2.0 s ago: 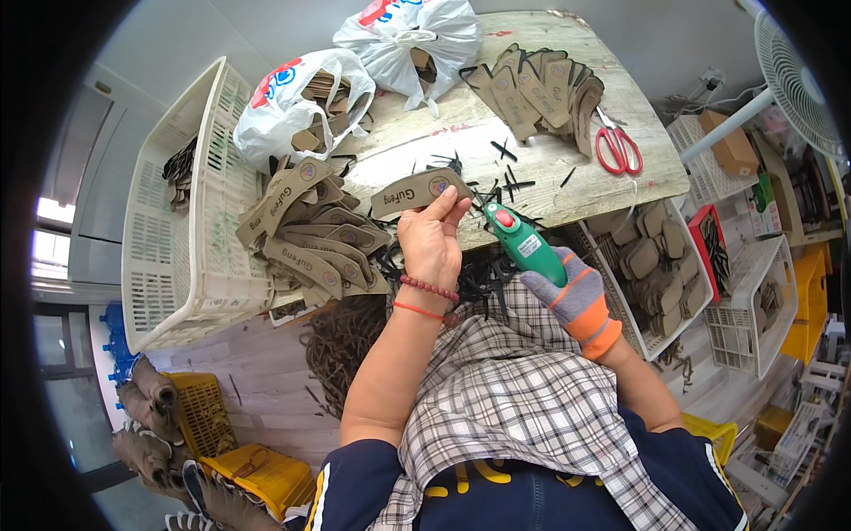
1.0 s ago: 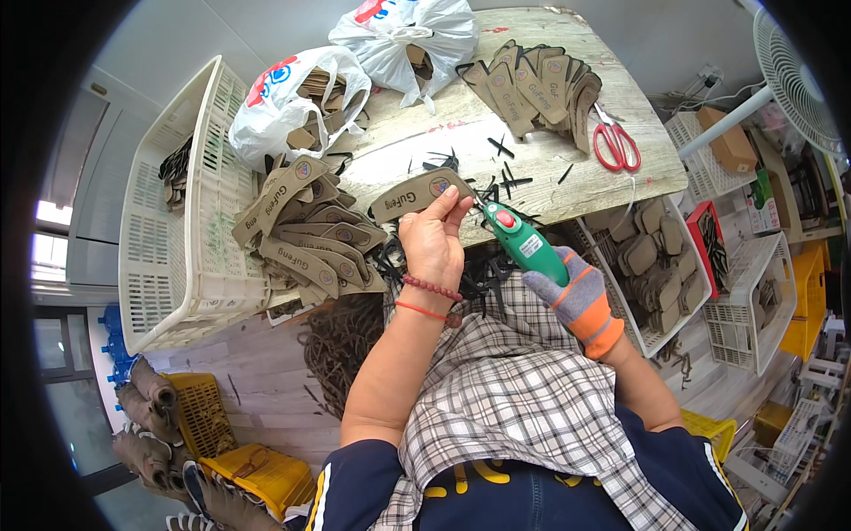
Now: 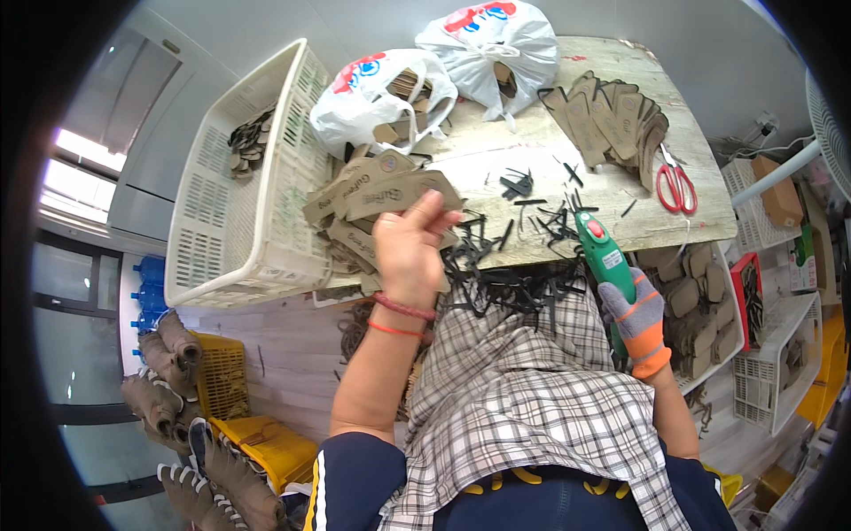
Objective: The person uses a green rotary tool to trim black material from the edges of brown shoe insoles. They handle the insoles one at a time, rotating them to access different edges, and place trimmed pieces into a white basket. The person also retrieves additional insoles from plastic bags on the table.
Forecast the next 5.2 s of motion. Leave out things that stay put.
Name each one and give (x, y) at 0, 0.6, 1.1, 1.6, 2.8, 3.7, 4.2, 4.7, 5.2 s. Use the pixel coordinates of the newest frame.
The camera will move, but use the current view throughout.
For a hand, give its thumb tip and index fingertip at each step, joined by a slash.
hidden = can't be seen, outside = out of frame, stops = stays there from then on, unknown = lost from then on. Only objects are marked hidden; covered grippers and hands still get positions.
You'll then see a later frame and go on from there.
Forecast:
green electric cutter: (605, 259) (584, 223) (576, 159) (576, 159) (576, 159) (576, 159) (576, 159) (576, 159) (639, 168)
loose pile of brown insoles: (362, 219) (379, 227) (423, 185) (421, 178) (178, 182) (242, 230) stops
fanned stack of brown insoles: (612, 122) (612, 122) (612, 122) (612, 122) (612, 122) (614, 115) (596, 94) (604, 74) (604, 74)
bunch of black trimming scraps: (532, 212) (532, 212) (532, 212) (532, 212) (532, 212) (532, 212) (522, 158) (520, 167) (542, 180)
left hand: (429, 196)/(430, 194) (352, 257)/(355, 195) (419, 221)/(380, 165) (382, 160)/(385, 169) (167, 205)/(184, 192) (329, 176)/(335, 169) (497, 158)/(491, 135) (510, 164)/(512, 123) (566, 143)/(569, 112)
right hand: (599, 287)/(608, 276) (583, 240)/(602, 226) (537, 207)/(553, 185) (471, 162)/(487, 182) (176, 188)/(228, 142) (557, 121)/(569, 95) (589, 105)/(615, 70) (591, 125)/(613, 89) (643, 202)/(654, 182)

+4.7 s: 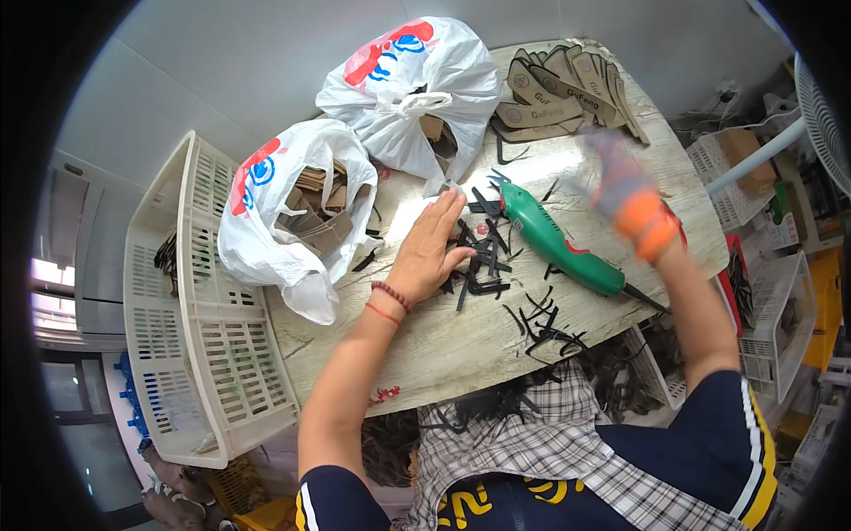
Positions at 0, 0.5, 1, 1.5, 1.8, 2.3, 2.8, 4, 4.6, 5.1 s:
green electric cutter: (556, 246) (632, 239) (619, 262) (590, 260) (552, 246) stops
bunch of black trimming scraps: (481, 252) (509, 253) (574, 424) (515, 407) stops
open white plastic bag: (295, 212) (295, 212) (295, 212) (295, 212) (286, 188) (291, 199) (294, 199) (291, 201) (294, 203) (339, 198)
strapped bundle of brown insoles: (316, 202) (316, 202) (316, 202) (316, 202) (316, 202) (306, 233) (310, 237) (315, 243) (333, 245) (381, 264)
left hand: (469, 249)/(464, 197) (534, 201)/(533, 157) (567, 413)/(593, 382) (331, 254)/(322, 236) (270, 268)/(256, 265) (285, 274)/(257, 265) (300, 267)/(283, 262) (314, 277)/(297, 275) (310, 277)/(308, 268) (294, 244)/(302, 226)
right hand: (564, 176)/(588, 121) (634, 273)/(646, 240) (619, 282)/(632, 247) (509, 225)/(511, 190) (314, 215)/(310, 200) (300, 202)/(306, 199) (299, 218)/(312, 215) (291, 237)/(297, 221) (312, 200)/(321, 198) (401, 214)/(398, 216)

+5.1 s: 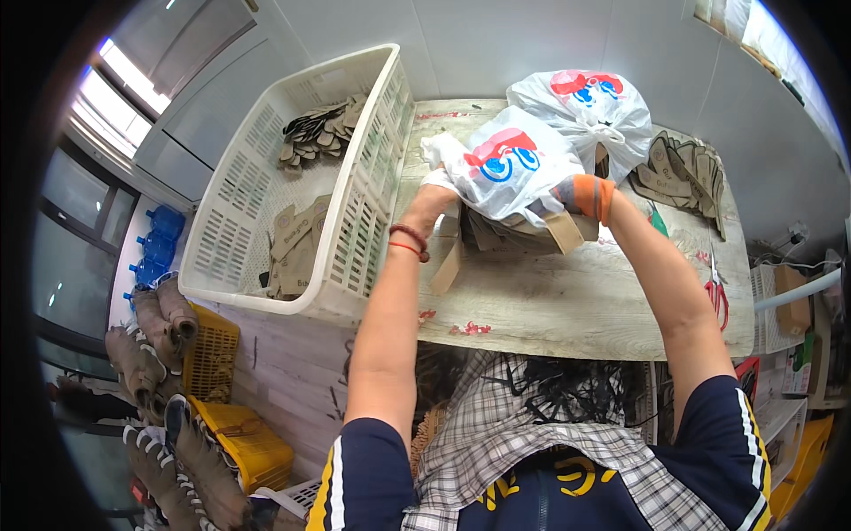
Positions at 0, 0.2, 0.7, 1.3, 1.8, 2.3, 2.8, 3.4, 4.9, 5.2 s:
green electric cutter: (660, 230) (660, 230) (660, 230) (660, 262) (664, 261) (691, 337) (618, 371) (617, 367) (633, 372) (632, 377)
strapped bundle of brown insoles: (521, 228) (524, 234) (537, 249) (610, 256) stops
brown GuFeng insole: (448, 263) (448, 263) (448, 263) (454, 294) (510, 323) (560, 319) (610, 351) (598, 340) (582, 349) (571, 343)
left hand: (462, 178)/(469, 170) (450, 168)/(451, 167) (444, 152)/(450, 151) (438, 263)/(426, 262) (470, 283)/(469, 279) (508, 277)/(502, 273) (541, 294)/(536, 290) (564, 302)/(560, 299) (565, 313)/(567, 312) (559, 313)/(561, 313)
right hand: (542, 203)/(538, 204) (540, 234)/(541, 229) (546, 281)/(552, 254) (643, 266)/(674, 248) (657, 276)/(676, 259) (677, 340)/(679, 339) (595, 395)/(613, 368) (596, 391)/(611, 369) (615, 397)/(626, 374) (615, 404)/(628, 377)

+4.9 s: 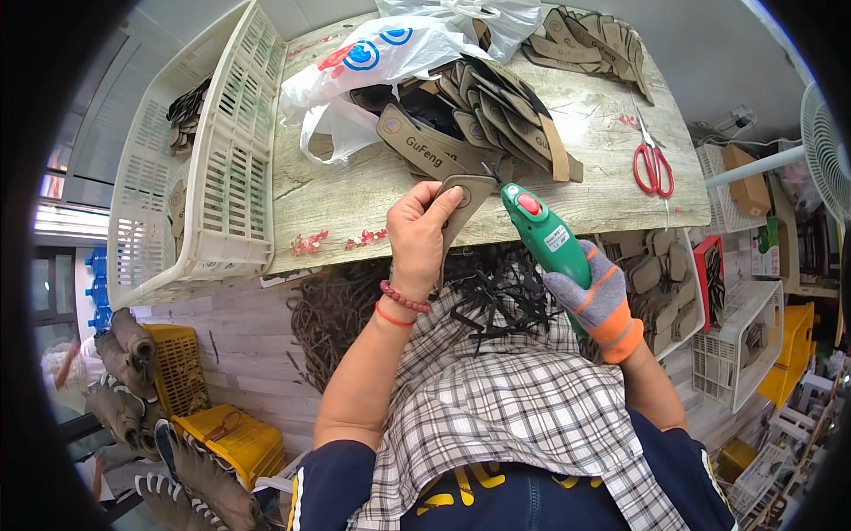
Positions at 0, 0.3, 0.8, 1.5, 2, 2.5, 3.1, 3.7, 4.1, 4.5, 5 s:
green electric cutter: (548, 238) (548, 245) (545, 253) (544, 237) (526, 217) (530, 214) (536, 207) (542, 218) (544, 232) (542, 241) (533, 222)
brown GuFeng insole: (456, 212) (443, 208) (436, 213) (345, 209) (306, 210) stops
brown GuFeng insole: (420, 146) (420, 146) (420, 146) (420, 146) (424, 144) (470, 169) (494, 208) (452, 205) (441, 199) (435, 209) (373, 197)
left hand: (456, 190)/(461, 189) (450, 192)/(453, 192) (452, 200)/(453, 200) (363, 186)/(360, 187) (406, 136)/(398, 132) (444, 158)/(441, 160) (471, 191)/(471, 189) (445, 179)/(449, 175) (442, 180)/(445, 181) (449, 193)/(450, 191) (391, 187)/(388, 186)
right hand: (546, 280)/(557, 252) (548, 288)/(561, 256) (548, 297)/(558, 261) (544, 279)/(554, 250) (525, 256)/(543, 233) (524, 253)/(543, 229) (531, 246)/(549, 225) (540, 259)/(553, 231) (545, 273)/(557, 248) (548, 280)/(556, 255) (537, 262)/(543, 237)

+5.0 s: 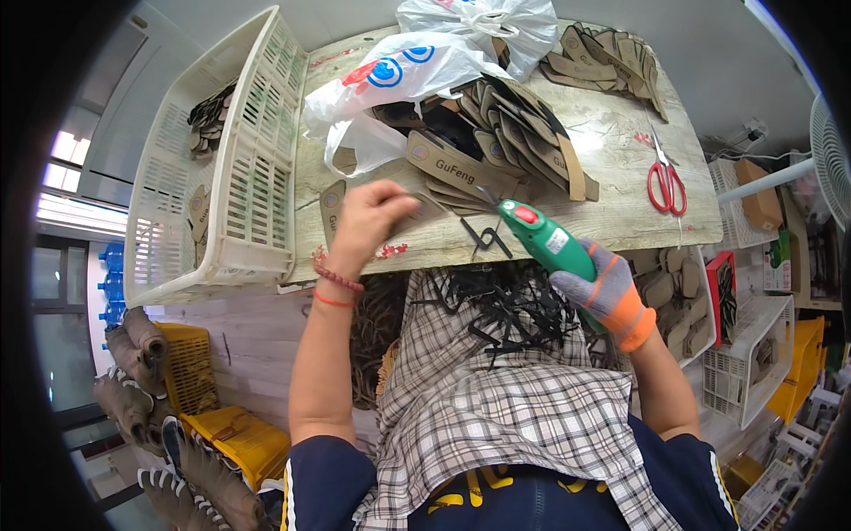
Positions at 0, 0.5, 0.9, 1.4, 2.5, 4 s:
green electric cutter: (549, 240) (544, 226) (542, 234) (546, 226) (553, 249) (538, 225)
brown GuFeng insole: (396, 212) (330, 195) stops
brown GuFeng insole: (453, 169) (450, 172) (483, 196) (506, 225) (450, 214) (338, 215)
brown GuFeng insole: hidden (447, 158) (447, 158) (447, 158) (447, 158) (464, 179)
left hand: (413, 203)/(409, 201) (418, 161)/(410, 159) (460, 180)/(459, 179) (484, 204)/(483, 202) (460, 200)/(460, 198) (432, 164)/(429, 157)
right hand: (552, 279)/(559, 255) (542, 265)/(560, 239) (537, 273)/(555, 247) (542, 265)/(559, 241) (559, 292)/(570, 258) (536, 263)/(558, 232)

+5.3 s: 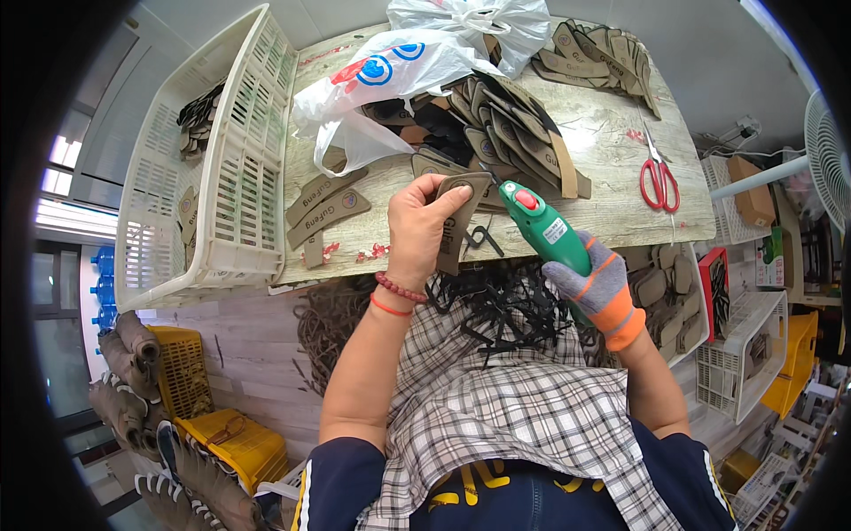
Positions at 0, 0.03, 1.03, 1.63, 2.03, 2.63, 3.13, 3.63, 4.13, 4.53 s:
green electric cutter: (547, 230) (547, 230) (534, 242) (540, 239) (537, 225) (524, 235) (534, 227) (536, 235) (540, 245) (537, 253)
brown GuFeng insole: (452, 223) (451, 223) (428, 236) (318, 214) stops
brown GuFeng insole: hidden hidden (467, 185) (467, 185) (475, 189) (456, 192) (488, 220) (454, 244) (420, 227) (419, 230)
left hand: (466, 191)/(464, 188) (465, 190)/(463, 188) (472, 221)/(467, 215) (424, 180)/(405, 175) (452, 186)/(432, 170) (435, 175)/(431, 167) (470, 200)/(464, 193) (455, 202)/(455, 202) (444, 203)/(442, 200) (452, 218)/(448, 212)
right hand: (544, 269)/(557, 245) (545, 271)/(558, 245) (542, 286)/(551, 250) (541, 276)/(556, 247) (535, 260)/(553, 239) (523, 274)/(542, 241) (529, 267)/(547, 238) (534, 278)/(551, 244) (543, 289)/(555, 250) (545, 297)/(552, 251)

